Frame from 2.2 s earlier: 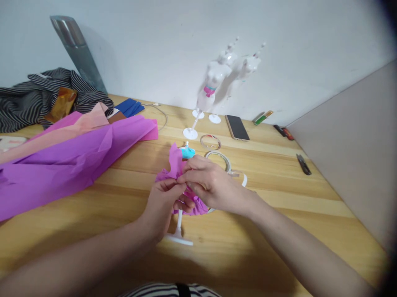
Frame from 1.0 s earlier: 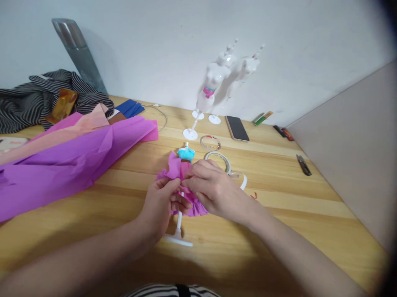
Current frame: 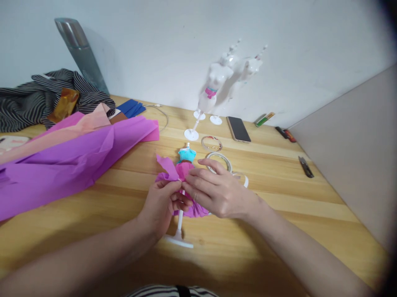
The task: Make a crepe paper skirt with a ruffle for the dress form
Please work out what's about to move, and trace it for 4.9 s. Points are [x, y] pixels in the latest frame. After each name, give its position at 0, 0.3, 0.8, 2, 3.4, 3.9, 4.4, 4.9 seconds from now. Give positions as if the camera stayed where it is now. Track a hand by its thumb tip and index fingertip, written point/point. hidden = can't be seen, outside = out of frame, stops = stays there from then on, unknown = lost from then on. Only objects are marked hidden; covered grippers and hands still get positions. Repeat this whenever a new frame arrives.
small dress form with blue top and pink skirt: [184, 180] [186, 184] [186, 186] [186, 188] [187, 190] [185, 188] [183, 179] [184, 178]
purple crepe paper ruffle strip: [168, 169] [170, 169] [173, 172] [174, 174] [172, 178] [172, 177] [172, 179] [180, 190]
left hand: [187, 182]/[183, 188] [189, 183]/[183, 190] [189, 183]/[183, 191] [191, 185]/[186, 192] [191, 185]/[188, 192] [192, 186]/[187, 192] [191, 188]/[190, 196] [173, 172]/[182, 190]
right hand: [193, 191]/[187, 191] [192, 173]/[176, 172] [184, 168]/[167, 175] [183, 173]/[178, 179] [184, 177]/[185, 183] [184, 179]/[189, 185] [189, 188]/[190, 190] [193, 206]/[183, 201]

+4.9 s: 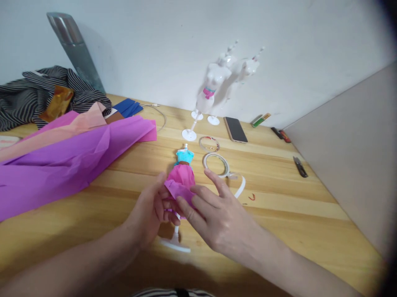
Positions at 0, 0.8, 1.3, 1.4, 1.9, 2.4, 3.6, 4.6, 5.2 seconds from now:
purple crepe paper ruffle strip: [178, 191] [181, 196] [178, 198] [179, 199] [181, 199] [185, 198] [180, 202] [184, 201] [184, 194]
left hand: [171, 174]/[180, 192] [183, 185]/[176, 195] [182, 186]/[179, 196] [180, 186]/[180, 196] [179, 186]/[177, 197] [178, 188]/[179, 195] [177, 188]/[178, 201] [178, 192]/[178, 200] [191, 210]/[187, 208]
right hand: [192, 209]/[181, 203] [189, 190]/[192, 197] [187, 188]/[188, 196] [188, 190]/[187, 197] [184, 190]/[183, 193] [190, 191]/[183, 193] [184, 191]/[177, 200] [183, 193]/[177, 190] [204, 203]/[174, 184]

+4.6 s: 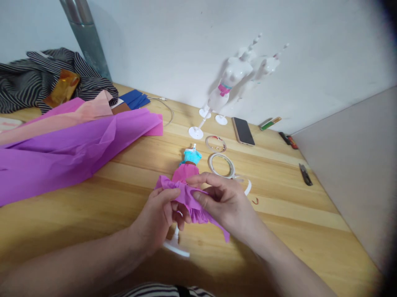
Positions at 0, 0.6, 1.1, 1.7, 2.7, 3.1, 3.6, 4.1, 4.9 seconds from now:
small dress form with blue top and pink skirt: [185, 177] [186, 177] [190, 187] [190, 188] [189, 188] [189, 188] [188, 188] [189, 179] [189, 180]
purple crepe paper ruffle strip: [191, 200] [191, 193] [185, 176] [182, 172] [182, 170] [179, 171] [179, 173] [189, 181] [190, 200]
left hand: [185, 191]/[184, 198] [197, 209]/[193, 207] [199, 188]/[189, 197] [194, 185]/[187, 195] [193, 184]/[184, 188] [192, 184]/[181, 187] [191, 185]/[181, 190] [188, 185]/[181, 197] [193, 198]/[182, 203]
right hand: [190, 192]/[184, 188] [211, 204]/[182, 182] [191, 172]/[184, 180] [187, 172]/[183, 180] [186, 169]/[185, 177] [186, 168]/[184, 172] [186, 171]/[182, 176] [204, 196]/[198, 196] [220, 288]/[207, 269]

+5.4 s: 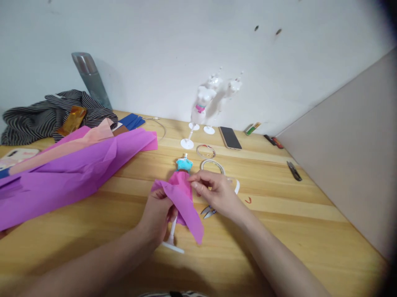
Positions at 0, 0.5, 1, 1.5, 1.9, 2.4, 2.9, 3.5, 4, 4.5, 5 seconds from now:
purple crepe paper ruffle strip: [185, 207] [185, 207] [184, 208] [185, 207] [186, 210] [181, 208] [176, 207] [182, 210] [180, 206] [189, 221] [201, 195]
left hand: [183, 194]/[177, 202] [182, 199]/[177, 198] [183, 199]/[174, 199] [183, 196]/[178, 201] [158, 178]/[174, 199] [172, 188]/[173, 193] [171, 192]/[173, 197] [172, 196]/[180, 200] [173, 193]/[179, 202] [175, 193]/[180, 201] [185, 180]/[188, 190]
right hand: [191, 183]/[188, 187] [187, 190]/[187, 196] [185, 193]/[187, 198] [186, 190]/[187, 197] [186, 192]/[186, 198] [185, 192]/[182, 201] [184, 195]/[178, 197] [185, 200]/[193, 206] [183, 210]/[192, 220] [183, 202]/[196, 215] [191, 177]/[203, 183]

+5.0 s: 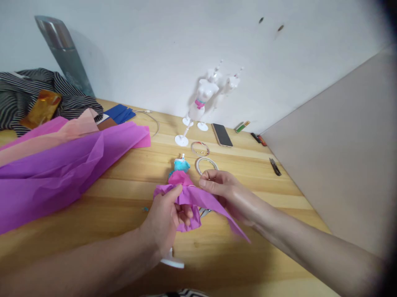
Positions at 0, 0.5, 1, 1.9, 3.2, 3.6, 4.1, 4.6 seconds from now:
purple crepe paper ruffle strip: [203, 199] [194, 204] [193, 199] [193, 200] [191, 207] [188, 205] [183, 201] [187, 205]
left hand: [184, 182]/[189, 194] [186, 186]/[189, 196] [184, 186]/[189, 196] [184, 186]/[189, 196] [183, 187]/[187, 200] [182, 189]/[185, 199] stops
right hand: [195, 182]/[205, 186] [186, 197]/[194, 201] [192, 194]/[206, 195] [194, 201]/[195, 207] [197, 216]/[185, 193] [192, 213]/[189, 205] [201, 206]/[188, 197] [191, 200]/[194, 206]

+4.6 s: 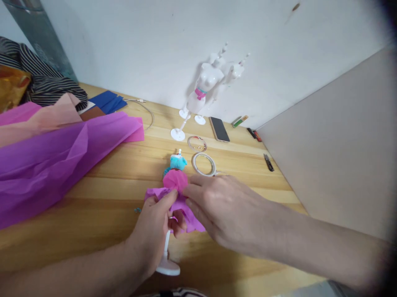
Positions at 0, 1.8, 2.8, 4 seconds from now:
small dress form with blue top and pink skirt: [175, 183] [169, 189] [174, 185] [169, 184]
left hand: [181, 187]/[179, 200] [194, 196]/[184, 199] [184, 195]/[180, 216] [165, 192]/[170, 210]
right hand: [189, 204]/[192, 210] [184, 188]/[182, 198] [194, 216]/[200, 219] [181, 206]/[181, 208]

